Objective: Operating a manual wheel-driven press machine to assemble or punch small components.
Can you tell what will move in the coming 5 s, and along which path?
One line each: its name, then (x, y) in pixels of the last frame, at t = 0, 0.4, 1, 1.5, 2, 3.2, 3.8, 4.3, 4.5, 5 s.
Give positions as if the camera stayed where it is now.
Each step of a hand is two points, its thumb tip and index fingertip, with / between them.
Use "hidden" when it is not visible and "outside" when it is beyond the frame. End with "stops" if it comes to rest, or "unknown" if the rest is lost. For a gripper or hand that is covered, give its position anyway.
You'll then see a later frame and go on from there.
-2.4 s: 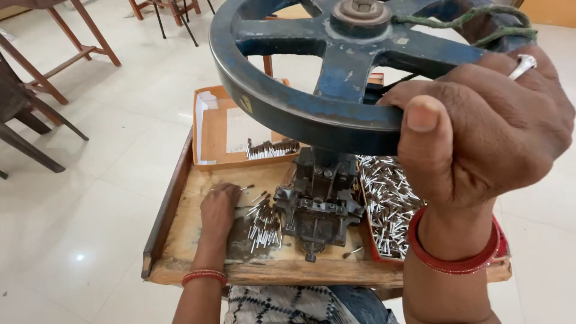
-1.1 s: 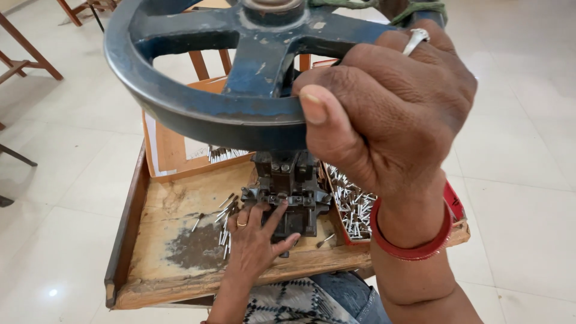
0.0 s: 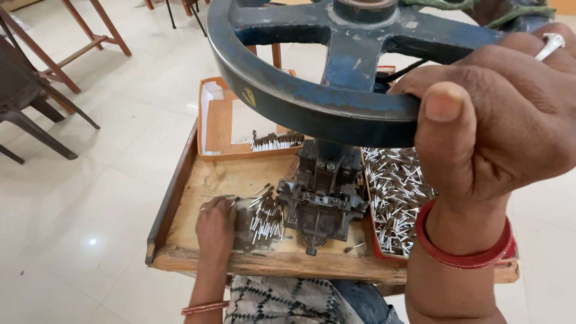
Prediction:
blue spoked press wheel: (362, 27) (382, 35) (405, 42) (402, 44) (400, 42) (343, 18) (352, 33) (374, 49) (377, 50) (382, 49)
small silver pin with brown tip: (233, 202) (291, 202) (357, 202) (356, 199) (356, 199) hidden hidden hidden hidden hidden
small silver pin with brown tip: hidden hidden hidden hidden hidden hidden (258, 187) (318, 205) (320, 203) hidden
left hand: (235, 205)/(231, 202) (281, 214)/(276, 206) (331, 215)/(320, 206) (332, 235)/(326, 206) (333, 237)/(328, 204) (370, 231)/(370, 215) (250, 195)/(248, 192) (320, 213)/(316, 209) (328, 226)/(311, 202) (325, 232)/(318, 210)
right hand: (435, 99)/(415, 92) (436, 100)/(411, 90) (422, 93)/(410, 95) (415, 97)/(417, 93) (437, 101)/(419, 94) (430, 74)/(405, 82) (410, 104)/(388, 98) (421, 109)/(397, 99) (397, 103)/(397, 100) (268, 83)/(315, 126)

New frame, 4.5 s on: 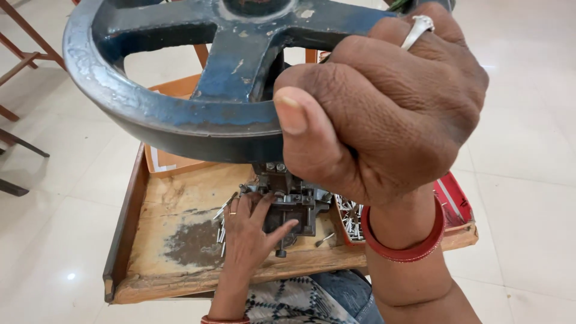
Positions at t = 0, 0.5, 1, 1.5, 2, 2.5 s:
blue spoked press wheel: (256, 18) (254, 16) (216, 11) (230, 7) (251, 14) (262, 18)
small silver pin with brown tip: hidden hidden hidden (207, 208) (278, 198) (281, 196)
left hand: (291, 217)/(269, 196) (290, 223)/(279, 201) (296, 210)/(304, 201) (202, 216)/(200, 216) (280, 205)/(276, 203) (297, 233)/(283, 200)
right hand: (294, 83)/(301, 77) (115, 82)/(203, 125) (351, 78)/(329, 71) (324, 90)/(310, 77) (335, 79)/(311, 74) (307, 84)/(308, 80)

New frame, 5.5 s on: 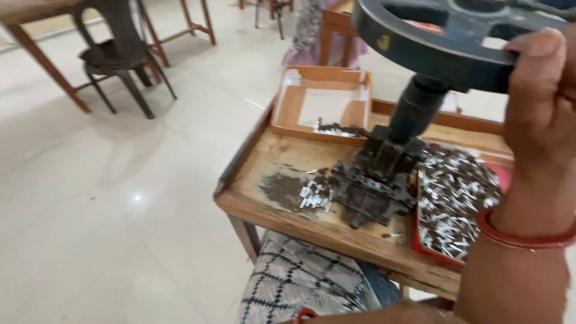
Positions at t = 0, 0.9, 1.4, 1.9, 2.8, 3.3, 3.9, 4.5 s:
blue spoked press wheel: hidden (482, 34) (490, 42) (495, 40) (483, 23) (501, 27) (504, 36) (517, 17)
small silver pin with brown tip: hidden (370, 187) (391, 188) hidden hidden hidden hidden hidden
small silver pin with brown tip: hidden (346, 168) (346, 168) (346, 168) (346, 168) (354, 176) (391, 187) (393, 185)
left hand: outside (361, 190)/(360, 185) (398, 215)/(386, 188) (393, 213)/(392, 195) (342, 167)/(337, 167) (346, 186)/(345, 179) (398, 209)/(385, 188) (398, 215)/(391, 187)

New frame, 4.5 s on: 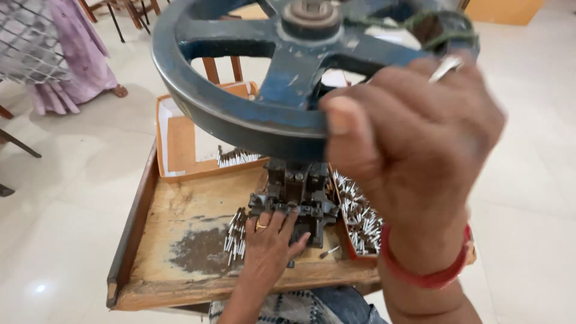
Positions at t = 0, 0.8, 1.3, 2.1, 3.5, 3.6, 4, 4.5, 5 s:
blue spoked press wheel: (308, 41) (270, 54) (286, 60) (289, 68) (273, 60) (280, 60) (292, 66) (296, 72) (301, 68)
small silver pin with brown tip: hidden hidden hidden (286, 217) (333, 219) hidden hidden hidden hidden
small silver pin with brown tip: hidden hidden hidden hidden hidden hidden (222, 229) (293, 221) (290, 217)
left hand: (307, 238)/(292, 210) (344, 252)/(340, 238) (213, 249)/(209, 251) (287, 223)/(281, 221) (318, 230)/(327, 220) (314, 237)/(312, 237) (218, 237)/(216, 235) (295, 227)/(285, 222) (301, 251)/(291, 220)
right hand: (327, 106)/(336, 122) (358, 116)/(340, 112) (330, 117)/(318, 122) (339, 125)/(334, 109) (383, 111)/(349, 113) (377, 113)/(355, 113) (378, 125)/(353, 110) (347, 135)/(337, 118) (361, 143)/(347, 123)

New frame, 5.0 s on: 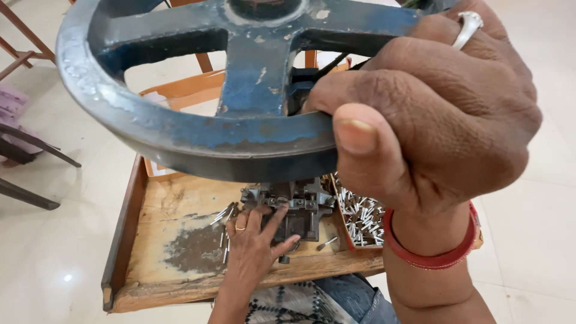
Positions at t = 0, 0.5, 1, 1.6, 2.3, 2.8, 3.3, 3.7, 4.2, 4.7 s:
blue spoked press wheel: (265, 23) (246, 28) (247, 29) (259, 25) (265, 19) (232, 32) (249, 14) (246, 22) (267, 25) (265, 23)
small silver pin with brown tip: hidden hidden hidden hidden hidden hidden hidden (217, 203) (291, 203) (286, 196)
left hand: (297, 237)/(284, 206) (286, 215)/(279, 196) (262, 212)/(254, 217) (279, 216)/(273, 211) (299, 235)/(286, 205) (290, 222)/(277, 200) (301, 213)/(285, 232) (215, 214)/(212, 212) (295, 212)/(282, 203) (298, 235)/(286, 197)
right hand: (353, 126)/(335, 98) (236, 130)/(264, 103) (392, 111)/(340, 95) (348, 95)/(327, 84) (354, 100)/(336, 82) (139, 140)/(207, 119) (407, 93)/(355, 78) (385, 99)/(340, 89) (351, 103)/(331, 81) (359, 100)/(334, 81)

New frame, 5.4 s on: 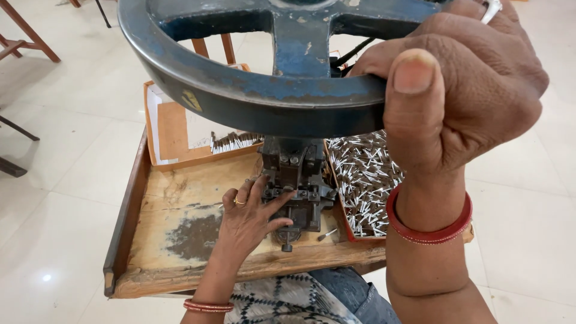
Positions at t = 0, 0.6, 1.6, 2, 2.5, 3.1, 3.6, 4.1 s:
blue spoked press wheel: (302, 11) (304, 27) (312, 26) (277, 22) (280, 13) (307, 34) (289, 27) (289, 25)
small silver pin with brown tip: (289, 191) (290, 200) (298, 204) hidden hidden hidden hidden hidden
small silver pin with brown tip: hidden hidden hidden (214, 208) (259, 201) hidden hidden hidden
left hand: (292, 226)/(289, 191) (296, 232)/(290, 203) (298, 214)/(301, 206) (268, 209)/(253, 224) (252, 212)/(249, 206) (305, 235)/(287, 206) (298, 226)/(288, 203) (305, 213)/(315, 200)
right hand: (413, 61)/(374, 60) (403, 74)/(366, 77) (401, 88)/(367, 95) (390, 97)/(356, 85) (363, 109)/(349, 89) (369, 162)/(375, 105) (196, 87)/(232, 90) (447, 69)/(394, 82)

